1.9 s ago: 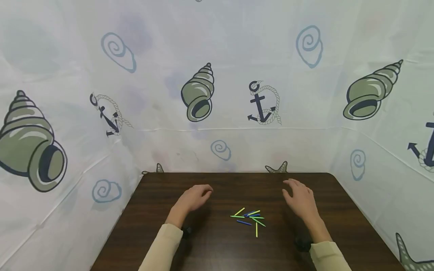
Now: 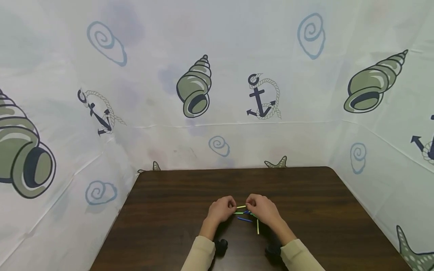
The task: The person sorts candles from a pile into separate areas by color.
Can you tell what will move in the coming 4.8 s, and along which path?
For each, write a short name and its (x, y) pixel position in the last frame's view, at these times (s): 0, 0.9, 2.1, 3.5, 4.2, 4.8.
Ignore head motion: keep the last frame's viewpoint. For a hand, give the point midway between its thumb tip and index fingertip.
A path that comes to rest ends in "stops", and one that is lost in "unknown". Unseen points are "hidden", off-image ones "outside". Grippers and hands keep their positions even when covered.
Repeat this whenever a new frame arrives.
yellow candle: (241, 207) (237, 206) (245, 199) (266, 195) stops
right hand: (241, 205) (236, 207) (245, 201) (266, 196) stops

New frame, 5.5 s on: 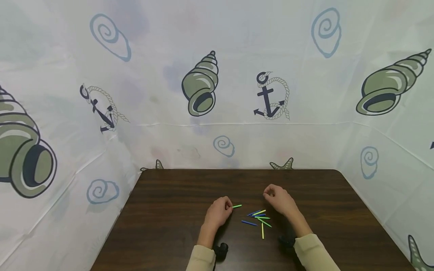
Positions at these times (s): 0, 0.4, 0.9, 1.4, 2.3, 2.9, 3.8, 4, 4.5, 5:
green candle: (236, 206) (236, 208) (235, 209) (236, 211) (241, 204) (250, 194) stops
left hand: (226, 208) (226, 209) (227, 210) (226, 211) (230, 212) (240, 219) (240, 218) (240, 220) (239, 221) (235, 220)
right hand: (258, 195) (234, 206) (232, 209) (234, 211) (241, 204) (249, 195) (246, 192) stops

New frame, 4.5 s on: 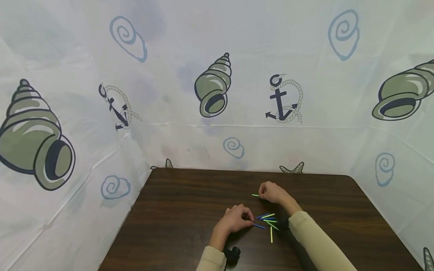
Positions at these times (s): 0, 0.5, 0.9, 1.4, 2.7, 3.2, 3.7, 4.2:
blue candle: (258, 226) (257, 225) (252, 222) (251, 216) (251, 213) (266, 207) (285, 211) (297, 215)
blue candle: (262, 216) (262, 216) (262, 216) (262, 216) (262, 216) (262, 216) (262, 216) (267, 206)
left hand: (247, 223) (244, 222) (241, 220) (238, 215) (241, 215) (245, 213) (251, 206) (252, 209)
right hand: (254, 196) (255, 196) (256, 191) (249, 201) (248, 211) (264, 209) (281, 213) (293, 217)

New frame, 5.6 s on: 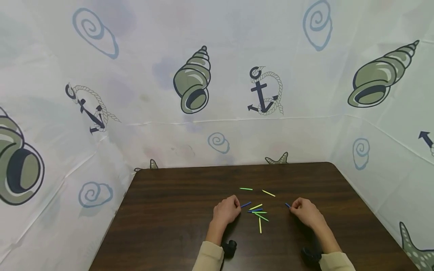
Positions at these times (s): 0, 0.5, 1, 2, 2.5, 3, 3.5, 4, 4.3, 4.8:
blue candle: (246, 205) (246, 206) (242, 206) (242, 206) (248, 204) (264, 203) (282, 206) (292, 206) stops
left hand: (233, 207) (233, 207) (232, 207) (233, 207) (234, 205) (238, 205) (244, 206) (243, 206) (241, 207) (239, 207)
right hand: (285, 208) (257, 201) (239, 204) (239, 205) (246, 204) (262, 204) (280, 207) (289, 206) stops

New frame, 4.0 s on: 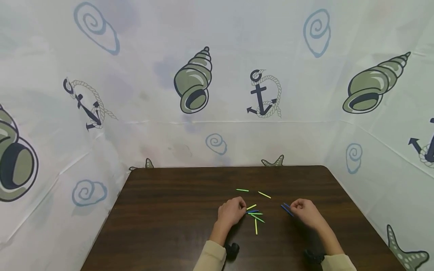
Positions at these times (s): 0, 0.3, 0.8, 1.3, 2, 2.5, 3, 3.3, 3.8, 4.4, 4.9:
yellow candle: (251, 207) (250, 207) (248, 206) (248, 206) (244, 205) (242, 208) (242, 207) (245, 208) (249, 202) (257, 194) (260, 193)
right hand: (285, 208) (285, 208) (285, 209) (284, 207) (249, 201) (240, 207) (240, 209) (240, 208) (246, 203) (255, 197) (258, 196)

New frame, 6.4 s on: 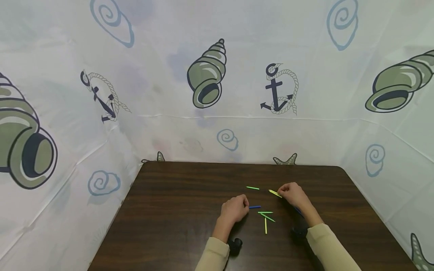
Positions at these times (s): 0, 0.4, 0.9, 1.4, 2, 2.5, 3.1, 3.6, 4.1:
blue candle: (254, 207) (254, 207) (252, 207) (251, 208) (253, 207) (260, 206) (269, 205) (279, 204) (290, 203)
left hand: (241, 207) (241, 207) (241, 207) (241, 207) (243, 208) (246, 210) (250, 215) stops
right hand: (273, 192) (271, 191) (250, 206) (248, 208) (250, 208) (257, 207) (266, 208) (275, 206) (287, 206)

